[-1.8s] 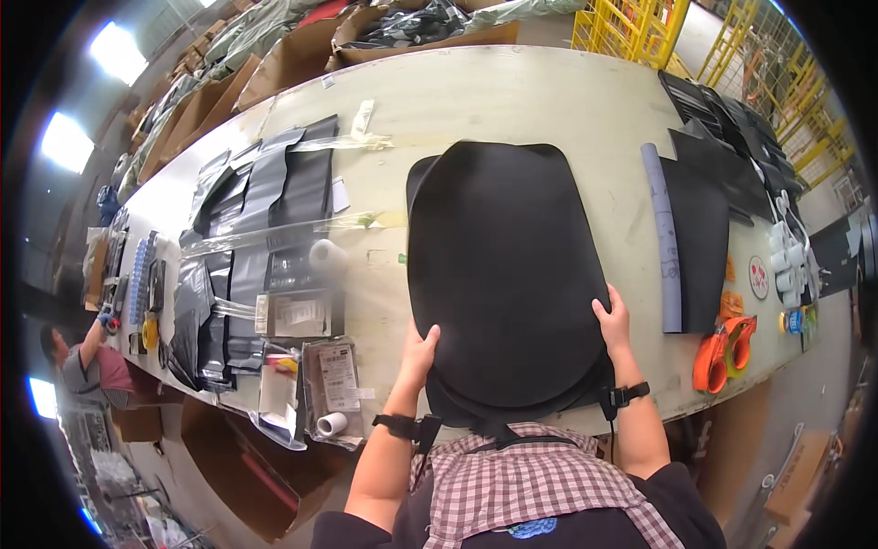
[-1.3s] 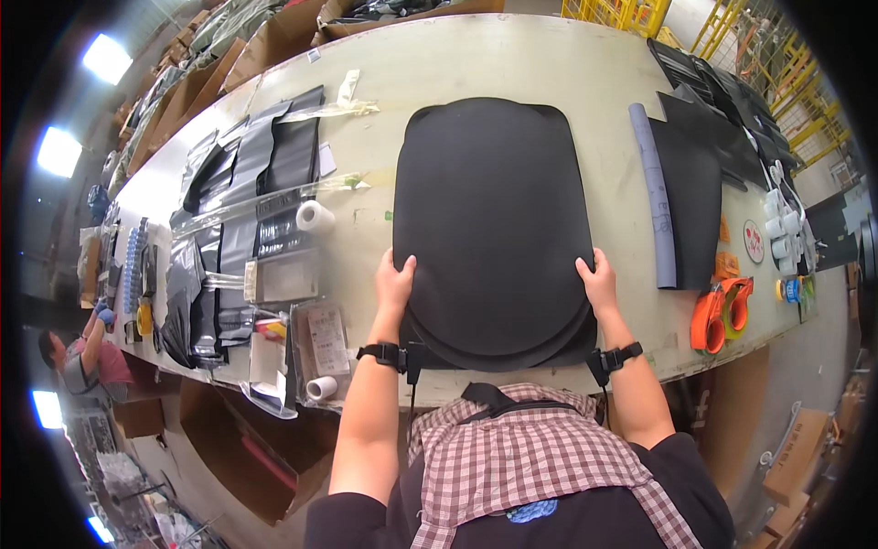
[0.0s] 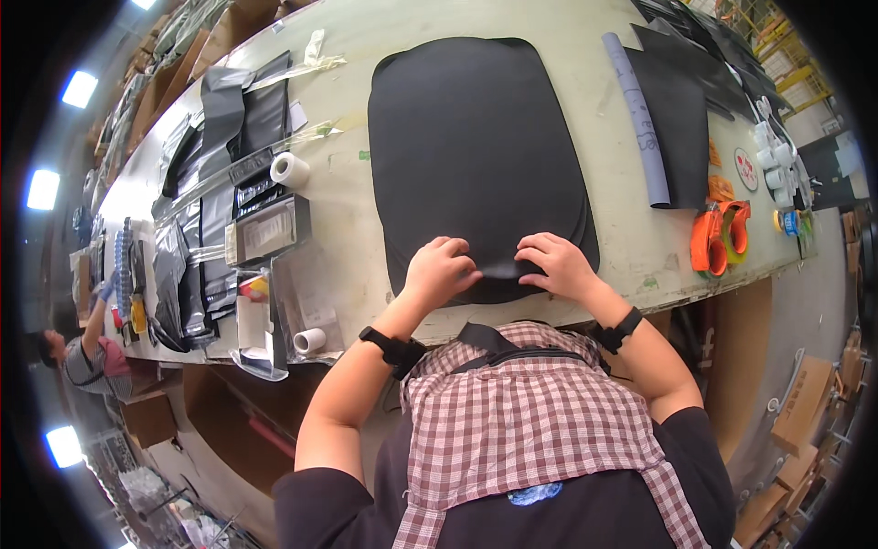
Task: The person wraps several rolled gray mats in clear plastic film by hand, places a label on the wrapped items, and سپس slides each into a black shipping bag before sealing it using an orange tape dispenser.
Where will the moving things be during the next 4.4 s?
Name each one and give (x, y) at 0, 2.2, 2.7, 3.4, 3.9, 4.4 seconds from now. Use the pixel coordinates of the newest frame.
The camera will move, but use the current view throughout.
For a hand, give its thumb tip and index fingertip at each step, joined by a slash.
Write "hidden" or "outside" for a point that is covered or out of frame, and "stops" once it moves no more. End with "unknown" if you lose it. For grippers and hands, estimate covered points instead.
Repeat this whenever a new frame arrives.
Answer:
cream cartoon-print oval mat with black backing: (477, 162) (476, 153) (473, 147) (463, 120) (475, 165) (495, 236)
left hand: (477, 277)/(472, 261) (481, 223)/(475, 217) (469, 179)/(463, 179) (455, 108)/(445, 109) (443, 189)/(435, 165) (492, 264)/(482, 234)
right hand: (525, 274)/(524, 255) (494, 223)/(499, 215) (489, 191)/(493, 191) (470, 139)/(471, 118) (496, 163)/(488, 146) (491, 235)/(494, 194)

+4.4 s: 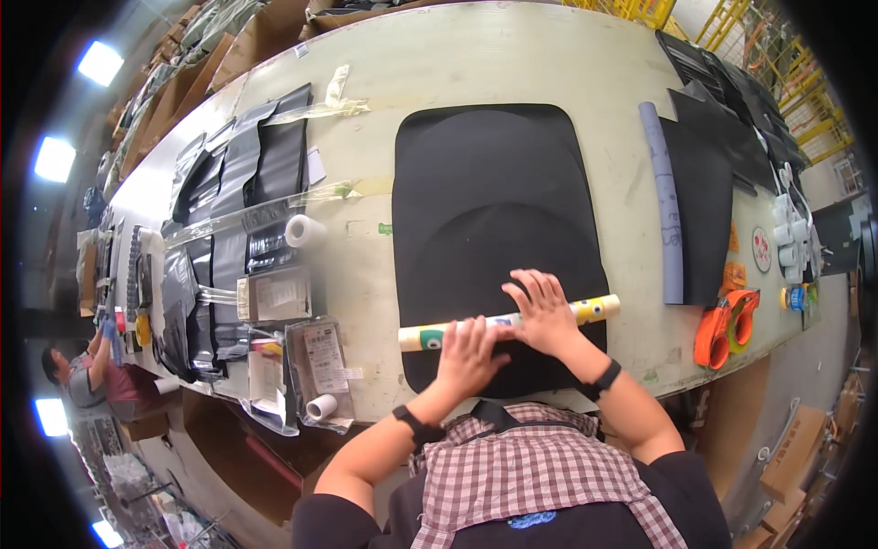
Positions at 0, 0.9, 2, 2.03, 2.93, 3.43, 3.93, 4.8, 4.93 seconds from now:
cream cartoon-print oval mat with black backing: (508, 324) (498, 260) (497, 317) (498, 313) (496, 302) (497, 325) (498, 313) hidden hidden
white cartoon-print oval mat with black backing: (501, 261) (496, 260) (497, 243) (498, 240) (494, 240) (495, 261) (494, 261) (493, 218) (483, 204)
left hand: (502, 349)/(496, 322) (498, 377)/(506, 354) (479, 297)/(471, 294) (478, 290)/(470, 288) (493, 310)/(497, 276) (502, 335)/(500, 307) (509, 310)/(495, 297) (490, 192)/(482, 192) (471, 161)/(463, 167)
right hand: (504, 322)/(512, 284) (509, 266)/(501, 242) (514, 273)/(493, 292) (516, 268)/(496, 289) (512, 313)/(517, 280) (517, 333)/(523, 311) (516, 308)/(527, 297) (498, 170)/(505, 172) (486, 174)/(491, 163)

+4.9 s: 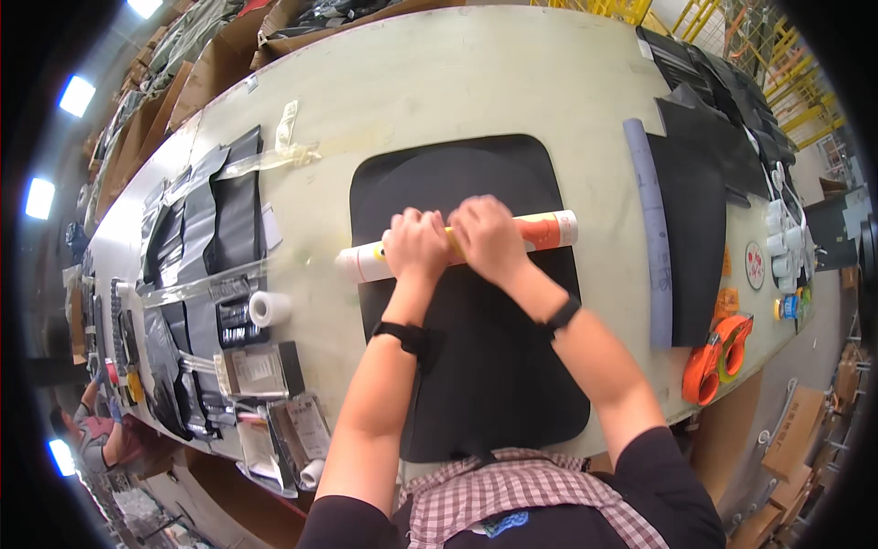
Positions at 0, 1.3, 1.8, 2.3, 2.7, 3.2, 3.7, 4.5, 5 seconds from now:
white cartoon-print oval mat with black backing: (458, 244) (482, 362) (481, 370) hidden hidden hidden hidden hidden hidden
gray oval mat with black backing: (469, 295) (469, 295) (469, 295) (474, 272) (477, 284) (473, 313) (472, 324) (465, 260) (460, 220)
left hand: (440, 210)/(432, 215) (469, 435)/(482, 404) (467, 433)/(479, 408) (453, 330)/(441, 328) (460, 311)/(458, 290) (475, 388)/(467, 348) (445, 385)/(419, 349) (448, 256)/(437, 245) (478, 317)/(480, 305)
right hand: (457, 225)/(462, 213) (493, 368)/(485, 344) (492, 376)/(483, 353) (510, 340)/(505, 321) (524, 366)/(529, 331) (521, 378)/(526, 345) (517, 371)/(526, 336) (462, 240)/(473, 234) (474, 235)/(454, 192)

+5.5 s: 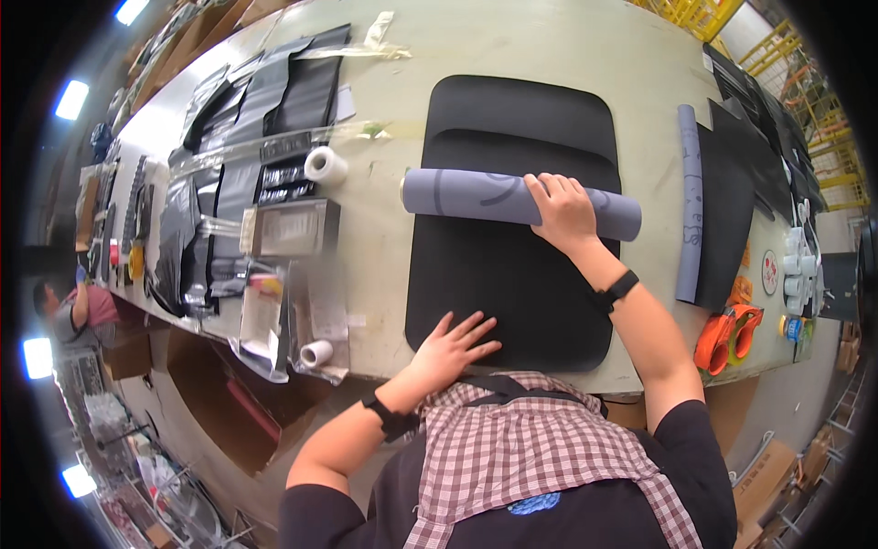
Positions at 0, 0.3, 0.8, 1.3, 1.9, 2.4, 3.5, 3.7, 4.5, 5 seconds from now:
gray oval mat with black backing: (519, 199) (519, 250) (516, 272) (514, 277) hidden hidden hidden hidden hidden hidden
gray rectangular mat with black backing: (516, 231) (516, 231) (516, 231) (516, 231) (515, 203) (510, 198) (512, 213) (514, 203) (525, 332) (525, 333)
large gray mat with black backing: (711, 209) (711, 209) (711, 209) (711, 209) (711, 209) (711, 209) (711, 209) (706, 208) (572, 55) (532, 104)
left hand: (471, 364)/(499, 339) (477, 356)/(499, 334) (479, 354)/(500, 331) (478, 351)/(495, 333) (484, 232)/(475, 228) (481, 270)/(485, 231) (515, 246)/(527, 192) (517, 237)/(531, 184) (525, 352)/(552, 322) (528, 364)/(557, 321)
right hand: (537, 214)/(529, 175) (538, 267)/(529, 227) (533, 288)/(526, 250) (529, 288)/(523, 254) (548, 261)/(556, 229) (566, 273)/(571, 231) (551, 182)/(548, 178) (660, 161)/(674, 149) (561, 70)/(555, 48) (535, 145)/(541, 133)

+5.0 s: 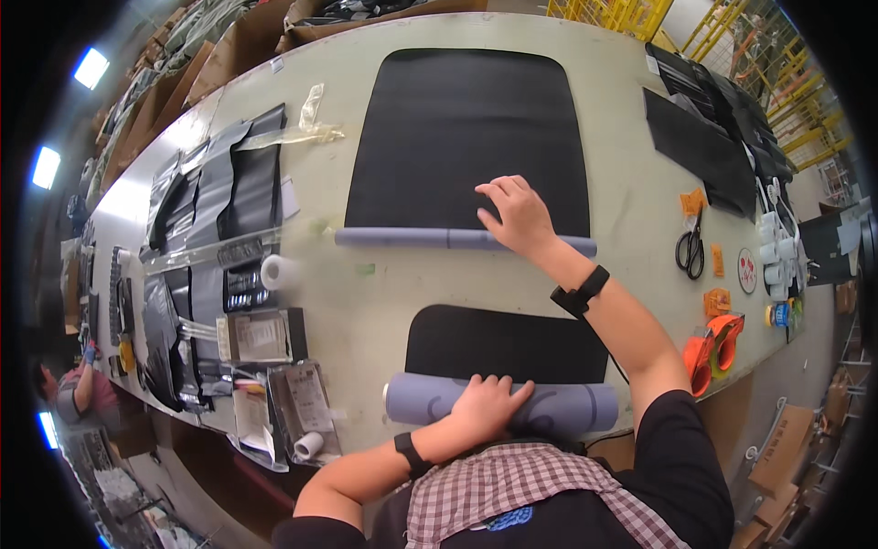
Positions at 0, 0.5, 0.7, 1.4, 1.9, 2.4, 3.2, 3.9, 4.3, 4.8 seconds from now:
gray rectangular mat with black backing: (502, 390) (501, 381) (496, 377) (492, 392) (493, 387) (492, 388) (486, 393) (496, 393) (495, 389) (483, 386)
large gray mat with black backing: (469, 172) (468, 215) (466, 199) (481, 217) (483, 214) stops
left hand: (506, 422)/(528, 379) (504, 416)/(528, 369) (501, 413)/(518, 363) (490, 419)/(501, 368) (455, 385)/(443, 356) (442, 345)/(471, 342) (424, 417)/(425, 360) (475, 391)/(469, 360) (483, 356)/(473, 355) (422, 353)/(426, 357)
right hand: (480, 211)/(484, 197) (494, 296)/(485, 278) (496, 269)/(489, 267) (513, 359)/(497, 355) (514, 415)/(508, 357) (510, 412)/(506, 359) (549, 404)/(558, 356) (546, 404)/(556, 358) (545, 389)/(551, 357) (551, 351)/(560, 348)

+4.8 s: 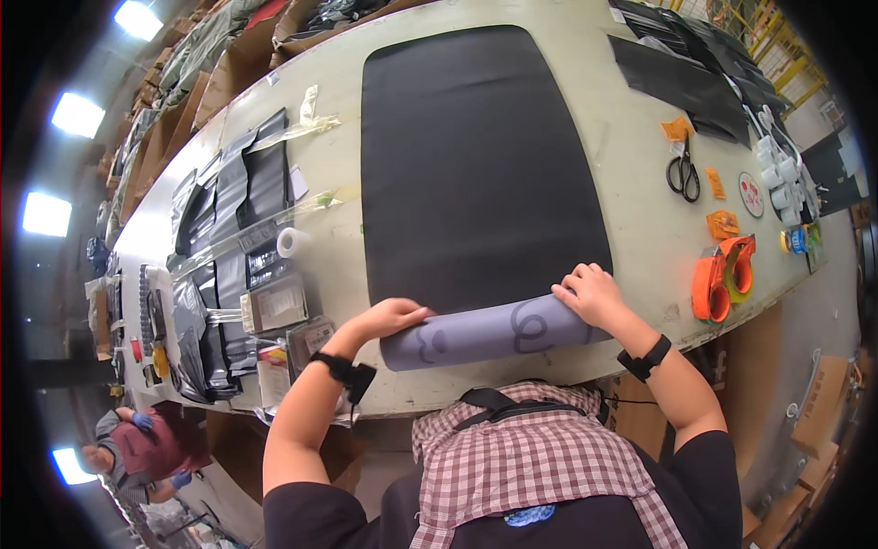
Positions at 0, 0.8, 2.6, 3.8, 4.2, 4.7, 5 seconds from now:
large gray mat with black backing: (480, 170) (480, 170) (474, 181) (469, 186) (489, 266) (481, 303) (480, 281)
left hand: (429, 304)/(436, 311) (462, 355)/(461, 303) (459, 257)/(459, 214) (478, 173)/(456, 168) (494, 261)/(459, 260) (445, 359)/(440, 292) (436, 328)/(434, 267)
right hand: (556, 287)/(566, 286) (529, 306)/(531, 276) (513, 244)/(495, 197) (509, 185)/(500, 143) (542, 292)/(534, 232) (528, 283)/(529, 254) (558, 307)/(546, 269)

